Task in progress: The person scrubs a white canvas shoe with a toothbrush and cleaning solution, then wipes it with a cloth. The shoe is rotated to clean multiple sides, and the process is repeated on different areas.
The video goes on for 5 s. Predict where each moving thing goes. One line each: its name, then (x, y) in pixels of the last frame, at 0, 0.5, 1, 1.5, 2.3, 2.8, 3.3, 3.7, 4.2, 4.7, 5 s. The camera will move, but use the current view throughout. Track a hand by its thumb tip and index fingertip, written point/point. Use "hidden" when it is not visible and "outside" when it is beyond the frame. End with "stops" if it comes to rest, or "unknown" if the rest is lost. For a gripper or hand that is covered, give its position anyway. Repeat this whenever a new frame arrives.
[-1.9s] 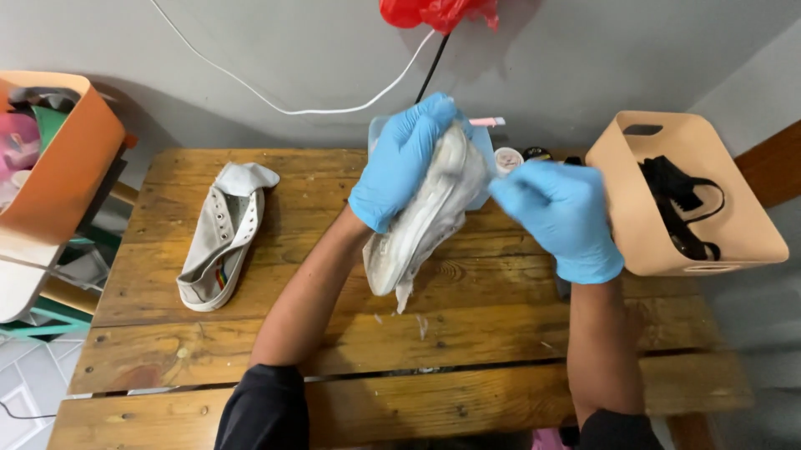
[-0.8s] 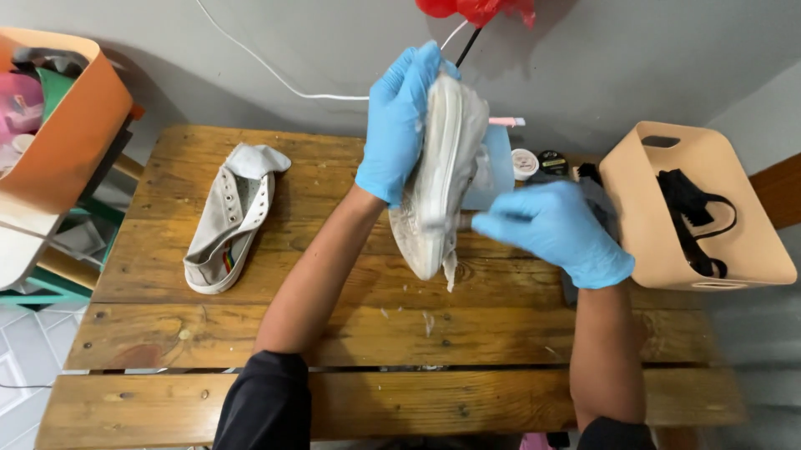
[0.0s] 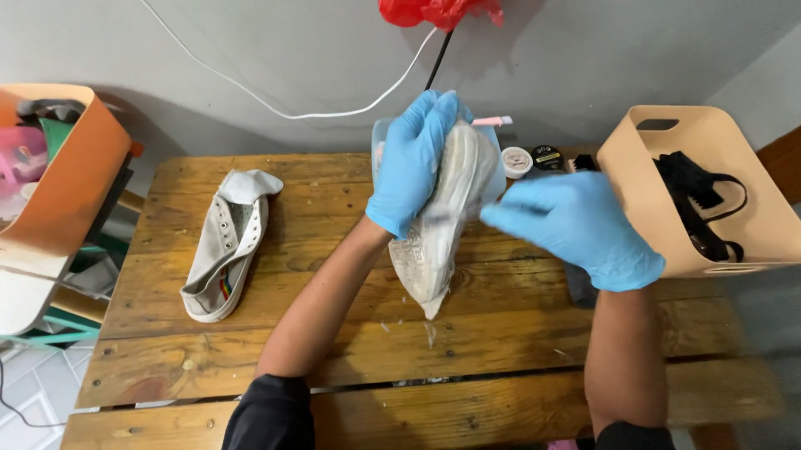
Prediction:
white canvas shoe: (444, 212) (446, 216) (426, 191) (389, 177) (416, 196) (433, 215) (437, 213) (437, 216) (430, 190) (423, 182) (434, 204)
clear toothbrush: (476, 212) (513, 172) (517, 132) (516, 130) (514, 127) (502, 175) (492, 188) (480, 199) (462, 203) (457, 238) (479, 181)
left hand: (456, 92)/(468, 108) (462, 98)/(470, 133) (416, 82)/(433, 109) (351, 56)/(391, 88) (421, 83)/(418, 124) (454, 111)/(477, 132) (445, 109)/(427, 143) (444, 104)/(442, 127) (403, 78)/(403, 118) (384, 73)/(386, 112) (424, 88)/(428, 124)
right hand: (495, 208)/(515, 217) (523, 176)/(540, 201) (530, 152)/(531, 186) (461, 157)/(460, 163) (534, 139)/(536, 144) (518, 181)/(530, 196) (510, 182)/(525, 195) (496, 181)/(510, 192) (478, 193)/(500, 208) (472, 213)/(486, 222) (489, 179)/(503, 184)

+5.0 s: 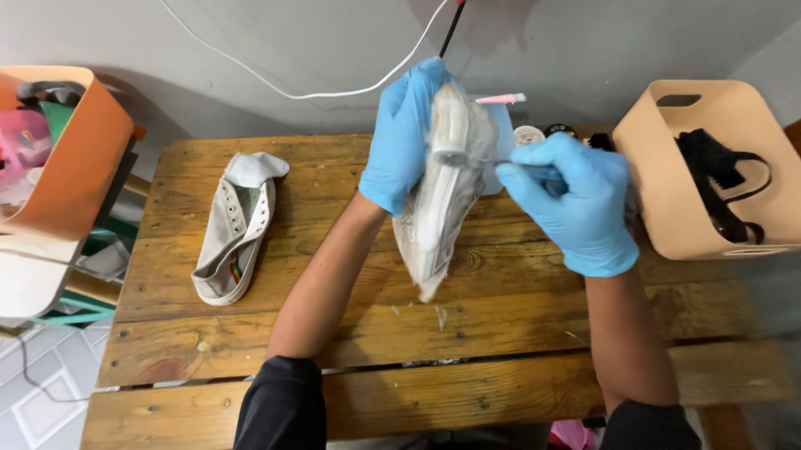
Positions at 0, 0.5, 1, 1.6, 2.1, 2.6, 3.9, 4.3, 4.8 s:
white canvas shoe: (444, 188) (451, 192) (447, 181) (469, 144) (455, 154) (449, 182) (442, 189) (427, 170) (399, 117)
clear toothbrush: (492, 162) (511, 145) (498, 166) (508, 162) (499, 152) (507, 154) (492, 172) (456, 219) (513, 123)
left hand: (435, 62)/(439, 101) (453, 76)/(443, 118) (452, 78)/(444, 119) (434, 88)/(455, 115) (424, 78)/(445, 107) (444, 78)/(441, 125) (433, 67)/(427, 107) (398, 56)/(391, 98) (276, 44)/(300, 5)
right hand: (503, 160)/(518, 166) (530, 147)/(544, 156) (519, 160)/(534, 175) (536, 158)/(525, 174) (529, 153)/(518, 171) (530, 151)/(522, 164) (508, 163)/(511, 185) (473, 203)/(477, 211) (497, 175)/(508, 133)

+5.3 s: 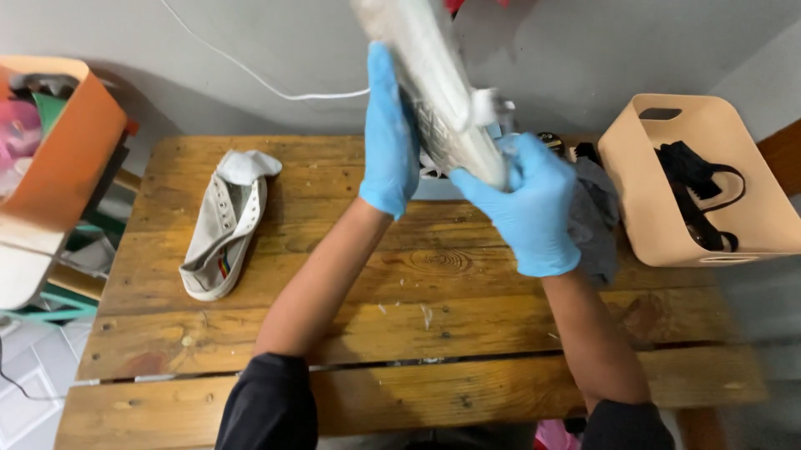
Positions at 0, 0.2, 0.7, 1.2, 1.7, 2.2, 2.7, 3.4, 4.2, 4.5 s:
white canvas shoe: (441, 87) (435, 104) (473, 133) (478, 138) (476, 136) (483, 146) (476, 131) (473, 133) (443, 120) (453, 125)
clear toothbrush: (504, 122) (475, 163) (495, 164) (503, 162) (512, 160) (520, 157) (476, 188) (519, 146) (512, 137) (510, 137)
left hand: (376, 64)/(387, 32) (409, 47)/(410, 33) (467, 70)/(472, 94) (473, 82)/(450, 130) (475, 82)/(439, 137) (478, 91)/(448, 140) (467, 75)/(436, 130) (471, 78)/(465, 120) (436, 63)/(467, 50) (434, 67)/(464, 56)
right hand: (456, 175)/(500, 165) (484, 177)/(483, 178) (502, 174)/(533, 204) (546, 150)/(547, 173) (569, 136)/(565, 160) (546, 147)/(550, 159) (498, 172)/(512, 183) (532, 145)/(539, 169) (534, 144)/(517, 123) (491, 165)/(487, 173)

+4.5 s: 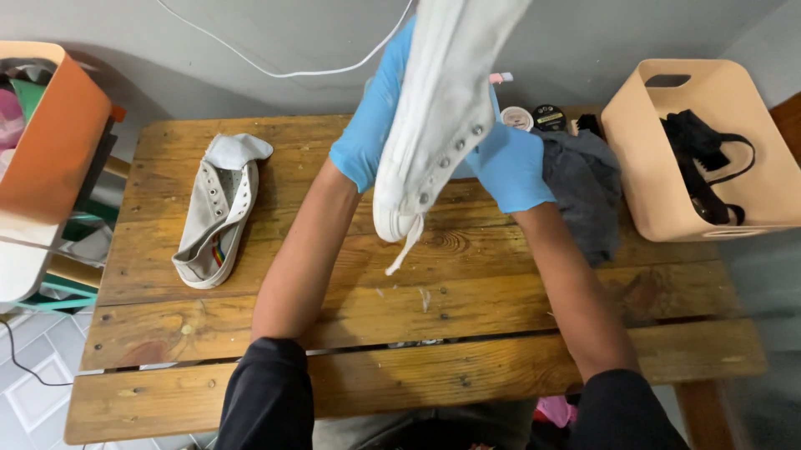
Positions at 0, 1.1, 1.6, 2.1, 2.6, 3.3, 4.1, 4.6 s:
white canvas shoe: (441, 106) (417, 108) (424, 114) (428, 123) (412, 122) (406, 124) (403, 109) (457, 121)
clear toothbrush: (502, 116) (467, 119) (428, 186) (478, 141) (456, 146) (463, 135) (464, 146) (538, 85)
left hand: (415, 44)/(450, 30) (352, 151)/(386, 138) (432, 74)/(475, 68) (442, 79)/(495, 79) (407, 75)/(493, 90) (417, 52)/(468, 82) (418, 55)/(494, 65) (455, 69)/(476, 100)
right hand: (487, 145)/(483, 153) (509, 131)/(507, 113) (470, 169)/(469, 162) (512, 142)/(510, 133) (497, 149)/(494, 138) (496, 138)/(493, 142) (495, 124)/(497, 125) (573, 89)/(572, 102)

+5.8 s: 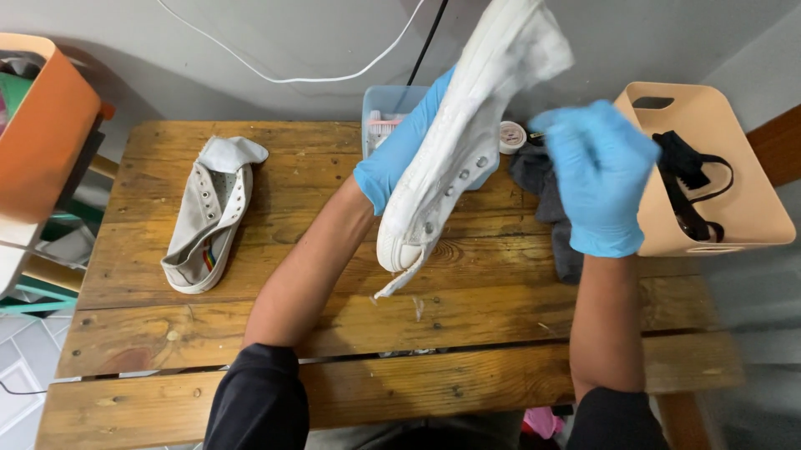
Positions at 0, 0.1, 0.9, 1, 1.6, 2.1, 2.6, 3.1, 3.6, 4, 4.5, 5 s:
white canvas shoe: (463, 131) (463, 129) (386, 118) (373, 114) (414, 117) (463, 122) (494, 178) (517, 166) (411, 120) (378, 167) (383, 175) (443, 219)
clear toothbrush: (536, 110) (558, 92) (526, 95) (479, 157) (466, 245) stops
dark grey cloth: (557, 210) (557, 210) (557, 210) (557, 210) (552, 185) (645, 188) (565, 152) (598, 163) (493, 248) (596, 215) (475, 273) (516, 216)
left hand: (450, 86)/(487, 91) (451, 82)/(489, 94) (404, 61)/(419, 27) (397, 54)/(411, 25) (393, 69)/(420, 66) (467, 127)/(428, 120) (507, 214)/(485, 172) (523, 187)/(508, 136) (330, 62)/(311, 7) (322, 97)/(273, 70) (395, 100)/(374, 65) (427, 147)/(431, 119)
right hand: (559, 114)/(539, 123) (559, 113)/(546, 113) (537, 134)/(520, 144) (493, 171)/(482, 182) (538, 201)/(582, 174) (701, 197)/(718, 167) (553, 147)/(627, 110) (597, 173)/(664, 142) (466, 239)/(482, 214) (622, 210)/(648, 167) (472, 228)/(449, 192) (517, 204)/(509, 180)

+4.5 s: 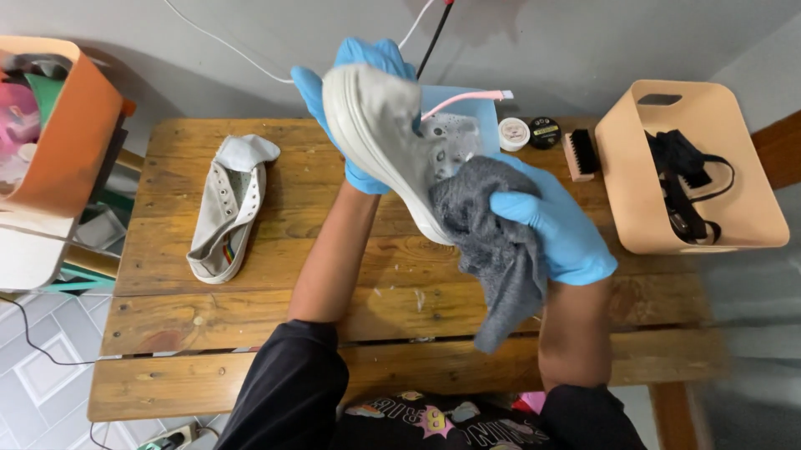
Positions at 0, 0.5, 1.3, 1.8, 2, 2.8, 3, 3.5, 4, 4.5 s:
white canvas shoe: (394, 144) (456, 191) (473, 160) (564, 103) (544, 126) (555, 103) (557, 104) (592, 94) (552, 105) (537, 36)
dark grey cloth: (492, 238) (537, 181) (540, 140) (550, 153) (628, 105) (537, 188) (535, 190) (588, 168) (563, 176) (542, 116)
left hand: (408, 63)/(386, 24) (441, 115)/(446, 85) (476, 125)/(479, 134) (483, 167)/(478, 163) (489, 172)/(488, 164) (479, 181)/(468, 190) (484, 205)/(475, 203) (522, 180)/(503, 172) (512, 111)/(493, 133) (518, 65)/(505, 93)
right hand: (487, 198)/(463, 161) (535, 173)/(527, 148) (522, 126)/(536, 108) (518, 139)/(561, 113) (602, 96)/(649, 76) (603, 111)/(624, 86) (604, 118)/(594, 84) (641, 56)/(662, 15) (640, 80)/(622, 25) (521, 109)/(559, 63)

